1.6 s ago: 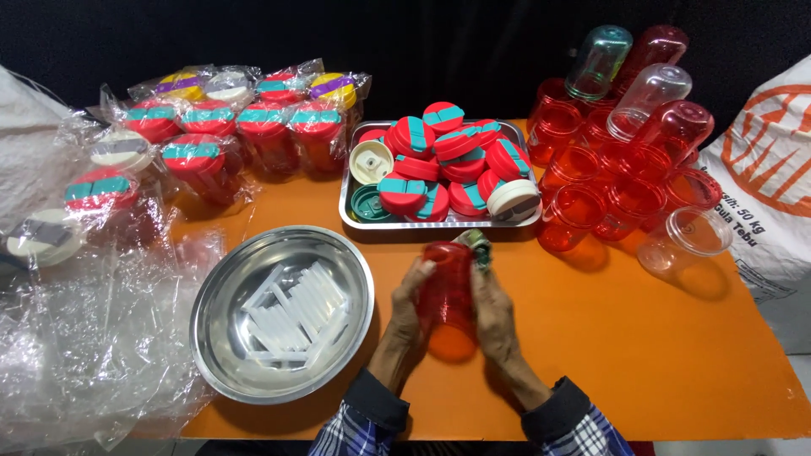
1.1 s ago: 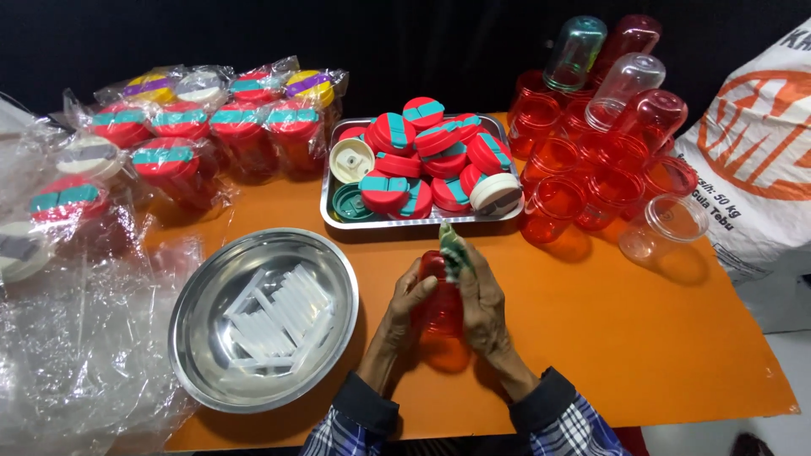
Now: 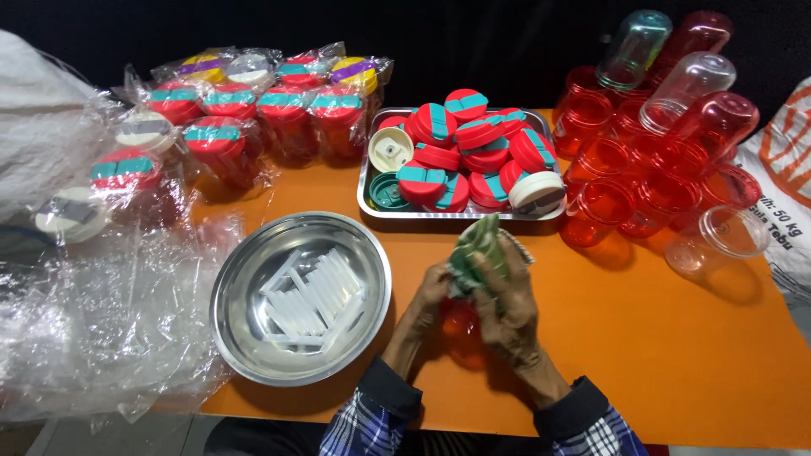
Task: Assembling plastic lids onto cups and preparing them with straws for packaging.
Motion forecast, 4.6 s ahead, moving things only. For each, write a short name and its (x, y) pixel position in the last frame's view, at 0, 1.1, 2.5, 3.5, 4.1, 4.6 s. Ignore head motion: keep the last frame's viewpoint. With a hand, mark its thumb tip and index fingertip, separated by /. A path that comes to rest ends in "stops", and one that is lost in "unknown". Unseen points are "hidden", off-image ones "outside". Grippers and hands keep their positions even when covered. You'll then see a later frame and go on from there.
translucent red plastic cup: (461, 310) (448, 265) (464, 278) (474, 280) (477, 283) (445, 267)
green and white leaf-patterned cloth: (482, 256) (485, 258) (503, 252) (504, 255) (507, 273) (483, 319)
left hand: (466, 270)/(476, 264) (429, 245)/(449, 241) (464, 258)/(468, 253) (490, 291)/(472, 246) (491, 295)/(474, 250) (432, 246)/(436, 243)
right hand: (480, 287)/(476, 257) (486, 283)/(481, 284) (491, 264)/(468, 282) (484, 279)/(496, 242) (498, 264)/(478, 285) (482, 286)/(499, 319)

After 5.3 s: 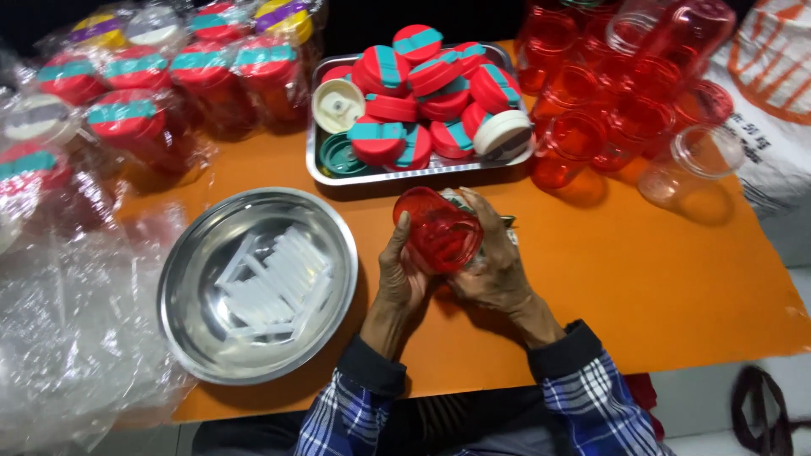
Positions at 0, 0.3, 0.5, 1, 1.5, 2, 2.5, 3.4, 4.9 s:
translucent red plastic cup: (437, 231) (454, 242) (474, 254) (611, 224) (602, 219) (589, 216) stops
green and white leaf-patterned cloth: (482, 234) (482, 256) (482, 256) (482, 256) (482, 256) (482, 256) (471, 238) (482, 233) (482, 233)
red lid with teal stripe: (376, 139) (376, 139) (376, 139) (376, 139) (376, 139) (376, 139) (376, 139) (373, 139) (428, 218)
left hand: (404, 208)/(429, 197) (414, 215)/(448, 203) (426, 227)/(459, 221) (466, 248)/(433, 214) (483, 268)/(468, 235) (462, 246)/(453, 235) (418, 221)/(413, 216) (391, 218)/(351, 174) (382, 209)/(410, 195)
right hand: (435, 254)/(463, 195) (431, 275)/(471, 216) (445, 283)/(498, 222) (583, 224)/(651, 203) (568, 221)/(642, 196) (602, 261)/(653, 210) (434, 263)/(445, 242) (348, 158)/(402, 104) (440, 177)/(417, 210)

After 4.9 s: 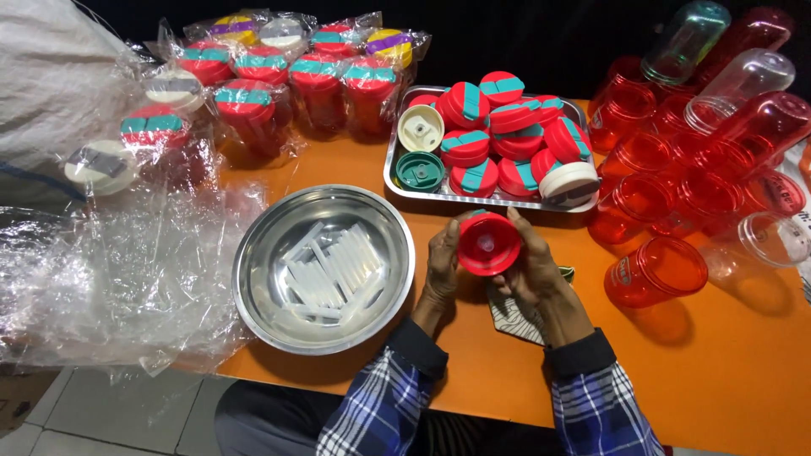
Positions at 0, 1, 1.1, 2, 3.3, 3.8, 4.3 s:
green and white leaf-patterned cloth: (522, 308) (518, 270) (528, 281) (449, 251) (470, 261) (472, 231) (514, 236)
red lid with teal stripe: (488, 243) (464, 239) (463, 239) (471, 235) (480, 232) (477, 240) (474, 250)
left hand: (451, 224)/(478, 218) (440, 218)/(458, 214) (441, 218)/(456, 215) (439, 215)/(457, 216) (464, 232)/(479, 226) (455, 221)/(476, 233) (461, 223)/(478, 227)
right hand: (512, 206)/(480, 233) (525, 299)/(517, 290) (540, 279)/(530, 280) (455, 312)/(462, 265) (482, 267)/(491, 253) (470, 268)/(479, 265) (516, 246)/(511, 240)

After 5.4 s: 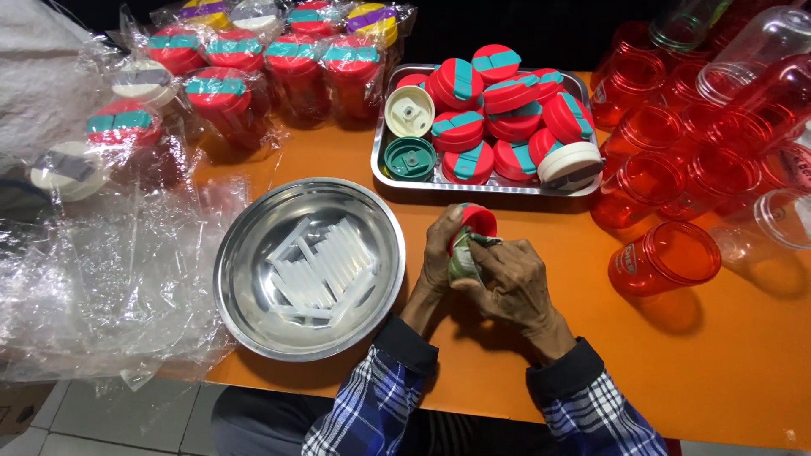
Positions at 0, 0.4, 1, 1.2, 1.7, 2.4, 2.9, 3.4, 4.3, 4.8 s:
green and white leaf-patterned cloth: (468, 255) (494, 244) (489, 231) (488, 233) (486, 228) (517, 200) (487, 201) (474, 210) (456, 226) (491, 206)
red lid with teal stripe: (473, 229) (477, 240) (471, 233) (475, 237) (469, 232) (452, 221) (472, 230) (465, 223) (457, 215) (469, 229)
left hand: (456, 206)/(475, 208) (471, 215)/(489, 210) (456, 204)/(479, 205) (471, 210)/(489, 213) (459, 203)/(480, 208) (417, 197)/(454, 204) (481, 225)/(480, 209) (452, 207)/(467, 203) (440, 200)/(470, 198) (438, 200)/(484, 200)
right hand: (456, 280)/(467, 249) (493, 233)/(496, 244) (504, 247)/(490, 229) (503, 247)/(491, 232) (487, 233)/(485, 216) (511, 226)/(522, 216) (512, 227)/(501, 207) (494, 237)/(491, 209) (478, 249)/(470, 219) (499, 233)/(500, 208)

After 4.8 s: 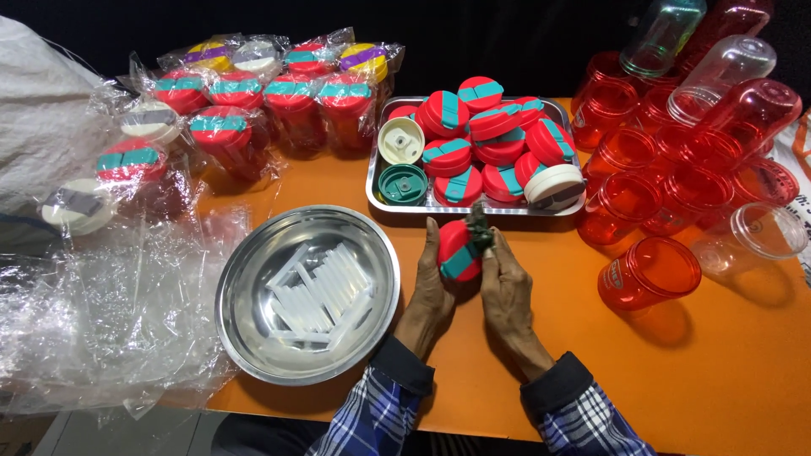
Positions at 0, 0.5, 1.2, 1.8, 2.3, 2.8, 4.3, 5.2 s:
green and white leaf-patterned cloth: (479, 228) (446, 238) (479, 226) (434, 239) (470, 228) (476, 224) (446, 239) (466, 233)
red lid with teal stripe: (457, 251) (455, 270) (459, 261) (452, 253) (446, 246) (469, 263) hidden hidden
left hand: (426, 224)/(471, 223) (438, 235)/(466, 227) (419, 232)/(462, 226) (434, 241)/(457, 245) (418, 226)/(451, 234) (453, 231)/(470, 250) (431, 239)/(450, 248) (449, 250)/(468, 243)
right hand: (488, 253)/(487, 229) (469, 267)/(456, 251) (489, 251)/(479, 233) (451, 279)/(436, 255) (475, 261)/(465, 240) (480, 257)/(472, 231) (451, 282)/(440, 251) (465, 271)/(458, 242)

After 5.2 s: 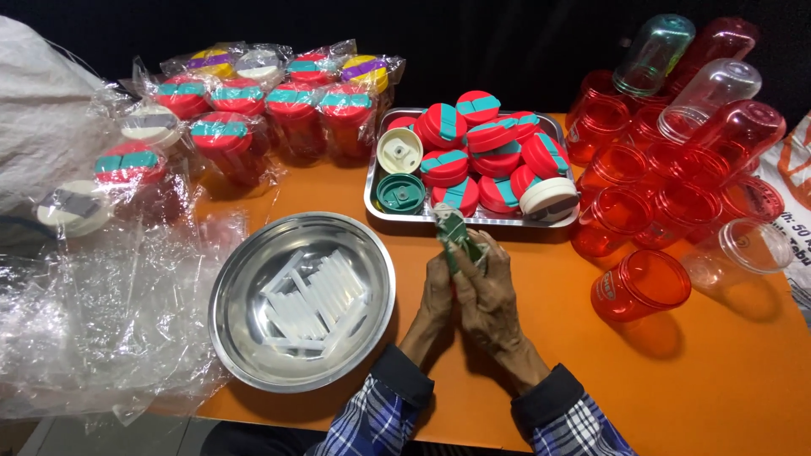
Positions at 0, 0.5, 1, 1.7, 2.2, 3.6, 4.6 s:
green and white leaf-patterned cloth: (457, 238) (456, 259) (491, 243) (530, 305) (517, 323) stops
red lid with teal stripe: hidden (428, 258) (461, 277) (469, 279) (475, 289) stops
left hand: (441, 255)/(460, 249) (408, 241)/(443, 246) (452, 252)/(470, 255) (495, 289)/(470, 259) (499, 301)/(472, 265) (336, 343)/(324, 294) (496, 333)/(447, 270)
right hand: (457, 274)/(450, 246) (441, 297)/(439, 269) (490, 265)/(484, 244) (533, 315)/(578, 294) (486, 341)/(502, 299) (346, 281)/(346, 271) (480, 239)/(482, 232)

